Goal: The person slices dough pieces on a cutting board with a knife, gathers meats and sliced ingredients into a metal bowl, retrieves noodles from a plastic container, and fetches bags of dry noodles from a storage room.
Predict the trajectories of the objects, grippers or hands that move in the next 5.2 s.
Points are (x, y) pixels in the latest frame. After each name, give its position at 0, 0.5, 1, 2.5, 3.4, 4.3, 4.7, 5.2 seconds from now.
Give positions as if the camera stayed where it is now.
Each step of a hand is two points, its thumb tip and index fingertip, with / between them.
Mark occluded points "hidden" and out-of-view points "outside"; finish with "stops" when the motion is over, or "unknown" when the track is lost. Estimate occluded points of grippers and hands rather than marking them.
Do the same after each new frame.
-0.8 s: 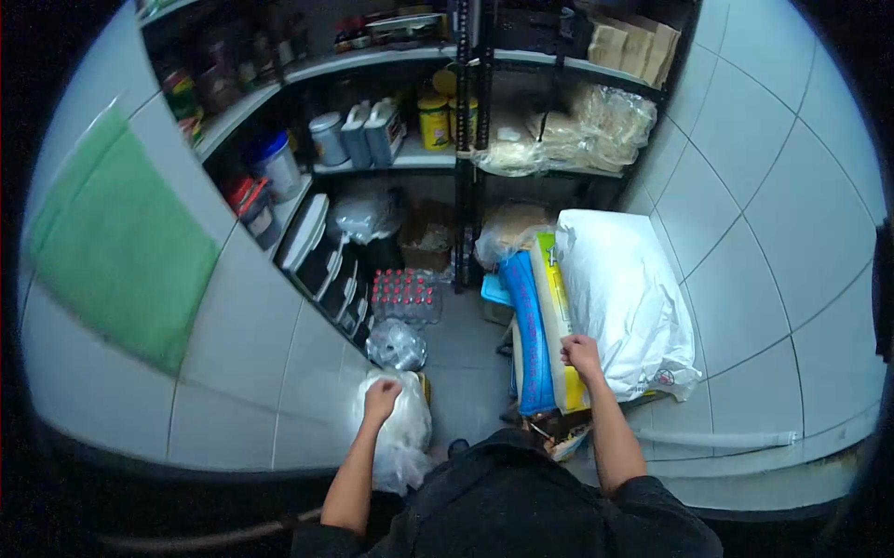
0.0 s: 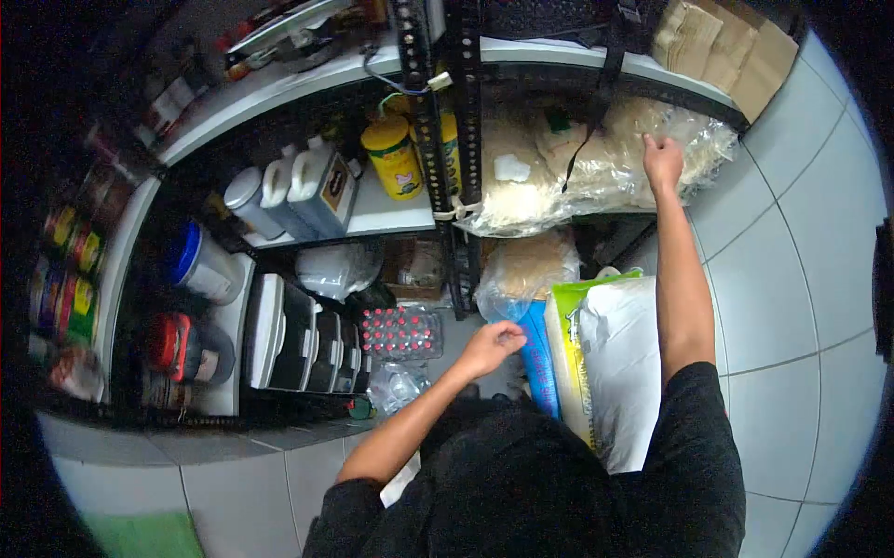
clear bag of pale dry noodles: (668, 142) (665, 174) (666, 453) outside outside hidden hidden hidden
dry noodle bag with green label: (580, 151) (580, 151) (590, 158) (685, 500) outside hidden hidden hidden
left hand: (522, 340)/(518, 335) (583, 186)/(573, 195) (592, 155)/(589, 178) (749, 493)/(744, 491) outside unknown
right hand: (644, 136)/(655, 149) (735, 252)/(730, 248) (768, 497)/(751, 500) outside outside unknown

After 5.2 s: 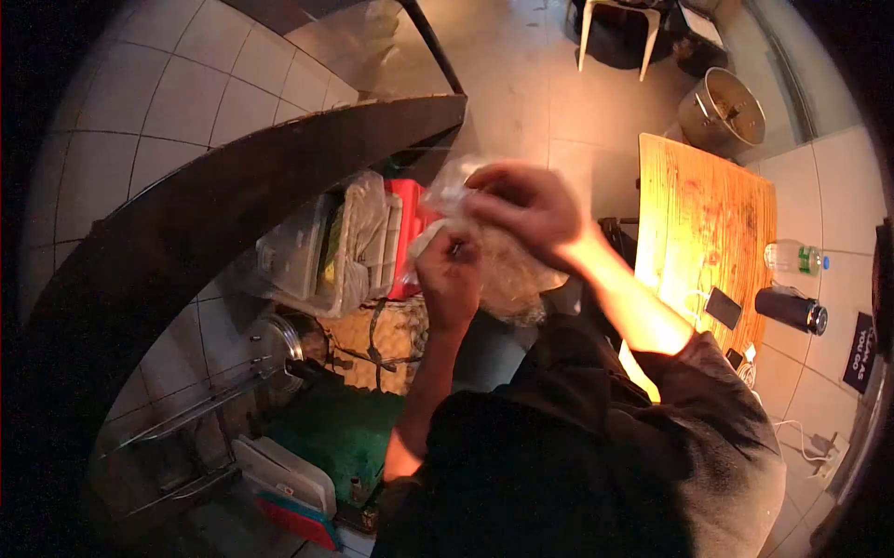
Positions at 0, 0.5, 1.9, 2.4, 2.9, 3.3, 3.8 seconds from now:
clear bag of pale dry noodles: (511, 268) (574, 200) outside outside hidden hidden hidden
left hand: (467, 243)/(476, 240) (521, 136)/(530, 146) outside outside unknown
right hand: (470, 206)/(466, 191) (593, 144)/(572, 98) outside outside unknown

